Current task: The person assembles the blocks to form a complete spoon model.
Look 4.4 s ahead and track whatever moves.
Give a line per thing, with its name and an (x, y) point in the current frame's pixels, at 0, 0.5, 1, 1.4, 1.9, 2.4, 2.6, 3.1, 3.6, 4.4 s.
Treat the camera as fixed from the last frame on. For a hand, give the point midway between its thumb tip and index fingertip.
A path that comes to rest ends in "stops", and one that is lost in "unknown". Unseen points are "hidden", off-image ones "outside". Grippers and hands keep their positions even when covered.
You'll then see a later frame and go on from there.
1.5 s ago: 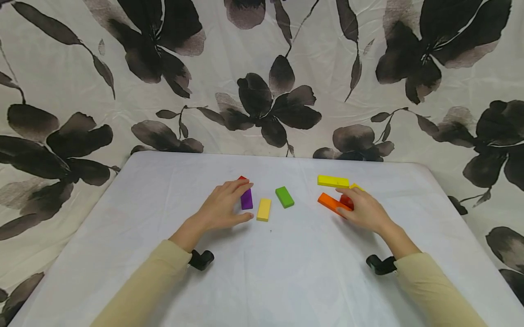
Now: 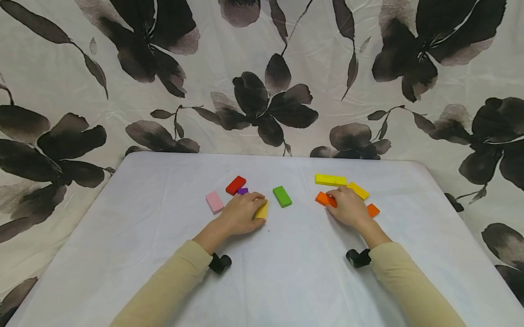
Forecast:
long orange block: (328, 202) (328, 201) (322, 206) (310, 217) (295, 225) (288, 231) stops
right hand: (318, 200) (318, 200) (312, 204) (299, 214) (285, 221) (278, 224) (277, 223) (279, 223) (283, 231) (281, 237)

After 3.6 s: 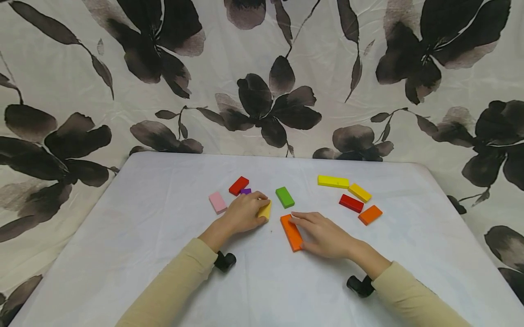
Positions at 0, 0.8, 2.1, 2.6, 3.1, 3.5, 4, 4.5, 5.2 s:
pale yellow block: (265, 211) (265, 211) (265, 211) (265, 209) (265, 209) (265, 209) (267, 207) (271, 208) (280, 210)

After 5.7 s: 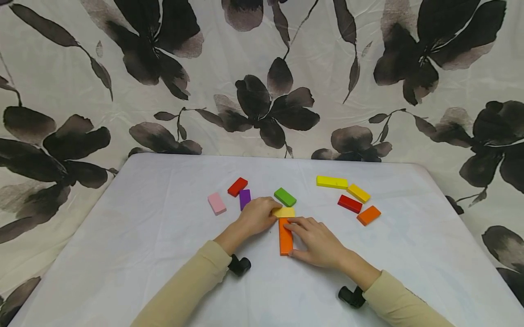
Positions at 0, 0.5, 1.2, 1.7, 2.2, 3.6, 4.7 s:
red block: (350, 204) (350, 204) (350, 204) (350, 204) (350, 204) (348, 202) (334, 211)
right hand: (278, 238) (278, 239) (277, 237) (284, 229) (307, 212) (339, 202) (325, 211)

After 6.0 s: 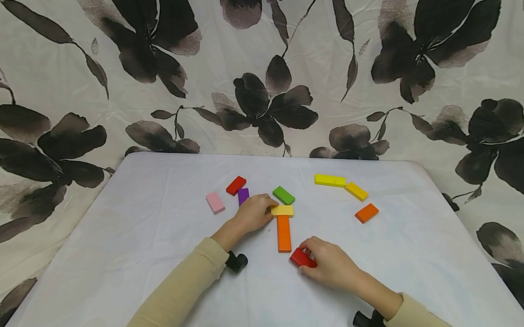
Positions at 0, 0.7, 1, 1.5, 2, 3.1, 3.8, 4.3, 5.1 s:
red block: (303, 260) (296, 263) (295, 265) (296, 268) (293, 269) (286, 266) stops
left hand: (267, 209) (267, 209) (267, 209) (267, 208) (267, 209) (267, 208) (268, 208) (268, 207) (277, 221)
right hand: (292, 258) (284, 263) (285, 262) (290, 265) (285, 269) (279, 265) (278, 264) (279, 264) (311, 235)

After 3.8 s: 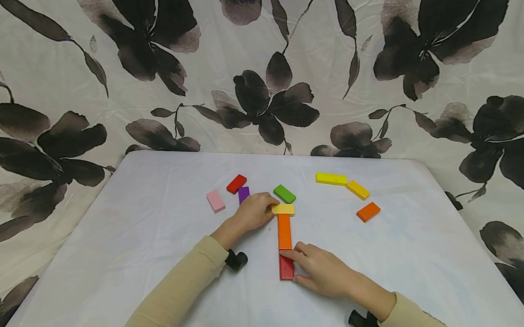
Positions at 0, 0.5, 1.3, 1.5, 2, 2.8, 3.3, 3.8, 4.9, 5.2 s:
short orange block: (368, 212) (368, 212) (368, 212) (368, 212) (368, 212) (368, 212) (368, 212) (363, 214) (323, 240) (313, 256)
left hand: (268, 207) (268, 206) (277, 220) (279, 226) (280, 232) stops
right hand: (279, 264) (279, 263) (311, 235) (325, 224) (348, 207) (358, 209) (358, 209) (354, 211) (313, 238) (301, 254)

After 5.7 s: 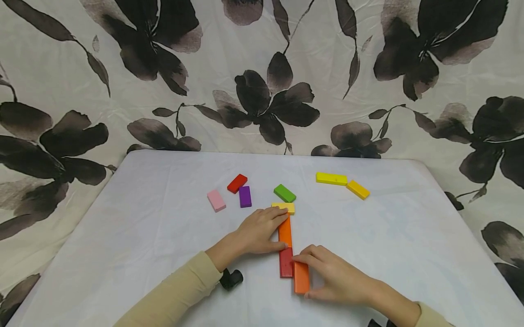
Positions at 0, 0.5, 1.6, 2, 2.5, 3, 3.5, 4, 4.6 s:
short orange block: (302, 277) (291, 292) stops
right hand: (290, 274) (280, 289) (277, 294) (277, 294) (276, 295) (283, 278) (299, 240) (313, 209) (327, 183)

